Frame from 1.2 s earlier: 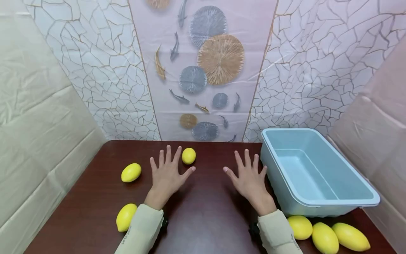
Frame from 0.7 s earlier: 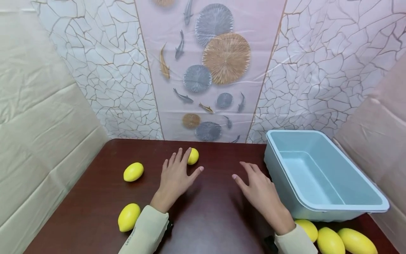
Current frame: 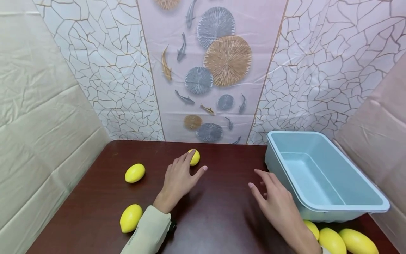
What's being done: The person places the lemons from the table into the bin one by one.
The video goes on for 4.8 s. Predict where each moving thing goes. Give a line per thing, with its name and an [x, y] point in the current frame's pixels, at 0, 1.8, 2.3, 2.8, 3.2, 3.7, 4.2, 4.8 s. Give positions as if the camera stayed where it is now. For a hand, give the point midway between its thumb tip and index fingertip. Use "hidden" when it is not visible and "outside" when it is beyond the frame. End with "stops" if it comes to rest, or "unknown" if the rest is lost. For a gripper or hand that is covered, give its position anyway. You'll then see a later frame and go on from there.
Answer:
left hand: [205, 158] [234, 156] [251, 159] [266, 160] [272, 160] [284, 159] [286, 163] [283, 166]
right hand: [255, 176] [322, 207] [330, 207] [331, 207] [330, 206] [329, 205] [326, 203] [322, 202]

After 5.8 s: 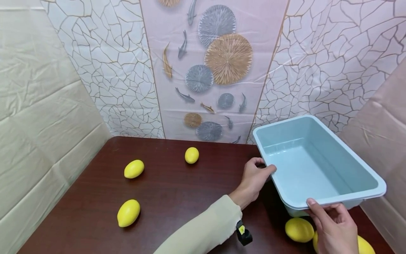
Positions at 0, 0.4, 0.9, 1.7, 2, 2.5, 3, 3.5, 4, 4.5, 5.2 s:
light blue plastic bin: [312, 167] [311, 163] [305, 161] [292, 165] [286, 163] [268, 164] [257, 162] [243, 166] [235, 168] [227, 170] [222, 174]
left hand: [274, 165] [271, 158] [256, 147] [241, 138] [233, 135] [219, 140] [208, 145] [197, 150] [189, 155] [184, 151] [180, 155]
right hand: [314, 199] [315, 197] [321, 201] [324, 193] [324, 188] [317, 171] [312, 169] [298, 172] [289, 170] [282, 171] [277, 174]

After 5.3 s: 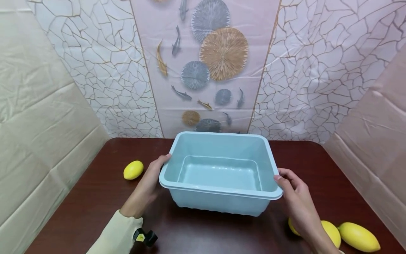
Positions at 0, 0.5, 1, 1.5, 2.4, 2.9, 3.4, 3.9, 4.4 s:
light blue plastic bin: [221, 173] [216, 175] [211, 175] [211, 177] [210, 179] stops
left hand: [178, 154] [175, 158] [172, 159] [171, 160] [170, 163] [171, 164] stops
right hand: [277, 171] [271, 175] [265, 178] [265, 180] [264, 183] [263, 181] [261, 164] [260, 159] [259, 158]

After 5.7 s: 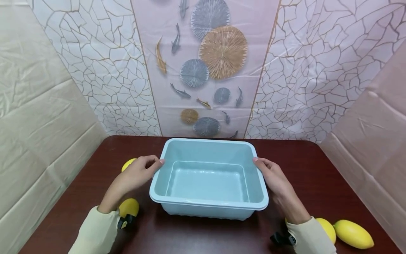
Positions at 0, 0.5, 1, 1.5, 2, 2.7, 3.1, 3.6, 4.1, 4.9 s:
left hand: [167, 165] [155, 159] [150, 157] [146, 156] [144, 159] [143, 161] [143, 161] [144, 163] [144, 165] [144, 167]

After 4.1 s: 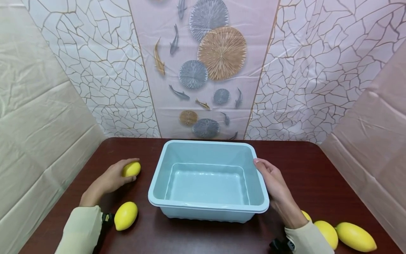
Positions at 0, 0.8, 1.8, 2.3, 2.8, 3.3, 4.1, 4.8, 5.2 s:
yellow lemon: [131, 170] [132, 171] [131, 171] [131, 164] [133, 160] [135, 157] [139, 151] [148, 153] [150, 153]
left hand: [143, 167] [142, 169] [142, 170] [143, 162] [145, 158] [148, 154] [153, 148] [160, 151] [162, 151]

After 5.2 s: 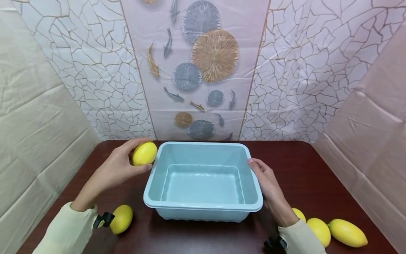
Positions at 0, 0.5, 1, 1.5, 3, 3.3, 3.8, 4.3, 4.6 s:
yellow lemon: [145, 155] [151, 152] [157, 152] [163, 155] [179, 176] [180, 182] [180, 189] [181, 193] [180, 192]
left hand: [156, 152] [161, 151] [167, 151] [173, 155] [189, 180] [189, 184] [188, 191] stops

